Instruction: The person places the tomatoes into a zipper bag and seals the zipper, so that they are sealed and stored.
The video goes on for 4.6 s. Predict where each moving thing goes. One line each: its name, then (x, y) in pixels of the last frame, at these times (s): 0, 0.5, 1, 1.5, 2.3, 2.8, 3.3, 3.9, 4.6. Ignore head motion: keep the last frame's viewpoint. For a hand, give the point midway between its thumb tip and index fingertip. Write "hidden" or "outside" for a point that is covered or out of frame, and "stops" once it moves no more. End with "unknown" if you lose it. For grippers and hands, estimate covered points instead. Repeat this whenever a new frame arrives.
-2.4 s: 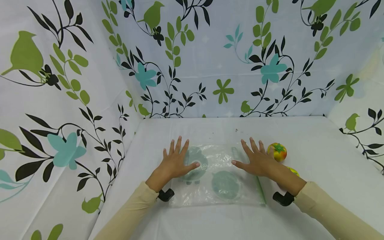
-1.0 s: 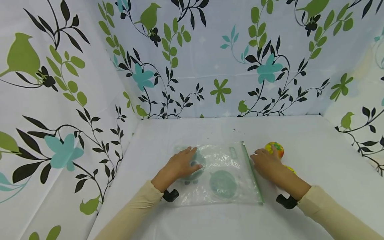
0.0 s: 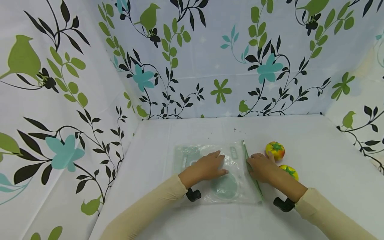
left hand: (223, 163) (239, 157) (239, 156) (234, 159) (215, 156) (210, 159) stops
right hand: (244, 168) (246, 168) (245, 168) (243, 169) (247, 168) (246, 167) (244, 161) (267, 146) (275, 151)

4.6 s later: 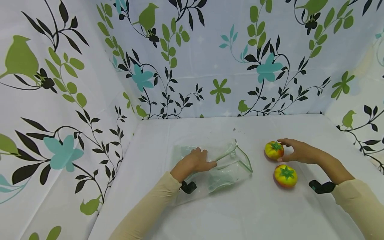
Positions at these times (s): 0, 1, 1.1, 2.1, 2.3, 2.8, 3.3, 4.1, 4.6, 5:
red and yellow tomato: (274, 151) (274, 151) (274, 150) (257, 150) (252, 151) (247, 156) (245, 156) (236, 162) (231, 163) (229, 162)
right hand: (274, 150) (274, 151) (274, 151) (257, 151) (253, 153) (247, 158) (246, 156) (239, 162) (236, 162) (237, 166)

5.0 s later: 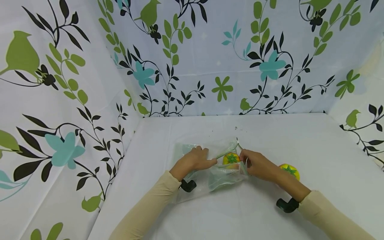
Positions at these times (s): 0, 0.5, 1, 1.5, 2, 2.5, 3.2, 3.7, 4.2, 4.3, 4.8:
red and yellow tomato: (231, 161) (229, 160) (226, 158) (223, 154) (223, 149) stops
right hand: (239, 165) (236, 167) (233, 169) (229, 168) (227, 165) (233, 162) (264, 157) (283, 167) (288, 174) stops

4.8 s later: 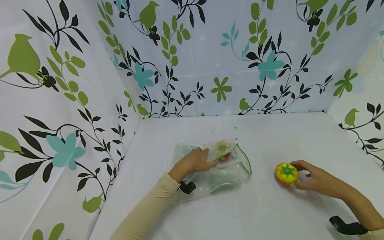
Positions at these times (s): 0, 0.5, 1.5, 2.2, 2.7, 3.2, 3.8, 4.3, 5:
red and yellow tomato: (287, 173) (275, 160) (245, 156) (235, 161) (232, 163) (230, 165) stops
right hand: (285, 175) (275, 162) (244, 158) (237, 162) (235, 164) (236, 164) (236, 164) (237, 164) (246, 167)

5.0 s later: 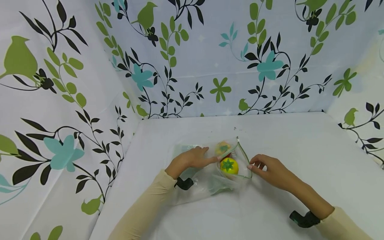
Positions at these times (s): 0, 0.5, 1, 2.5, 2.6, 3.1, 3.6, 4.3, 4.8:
clear zipper bag with green seal: (210, 172) (210, 173) (210, 175) (214, 185) (213, 185) (218, 185) (222, 188) stops
red and yellow tomato: (223, 151) (223, 151) (223, 151) (205, 159) (205, 161) (205, 163) (205, 170) (202, 168) (202, 168)
red and yellow tomato: (229, 167) (229, 167) (229, 167) (227, 158) (226, 166) (227, 166) (227, 170) stops
left hand: (210, 152) (220, 138) (230, 141) (194, 139) (194, 139) (188, 138) (185, 147) (186, 150) (186, 150)
right hand: (245, 168) (241, 188) (239, 187) (255, 164) (254, 164) (257, 159) (254, 155) (244, 149) (203, 143)

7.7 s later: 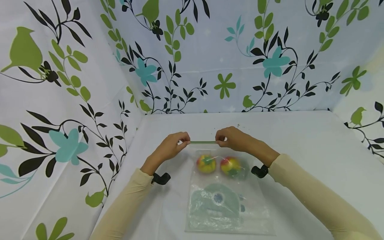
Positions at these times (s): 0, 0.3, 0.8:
right hand: (214, 144) (229, 143) (244, 142)

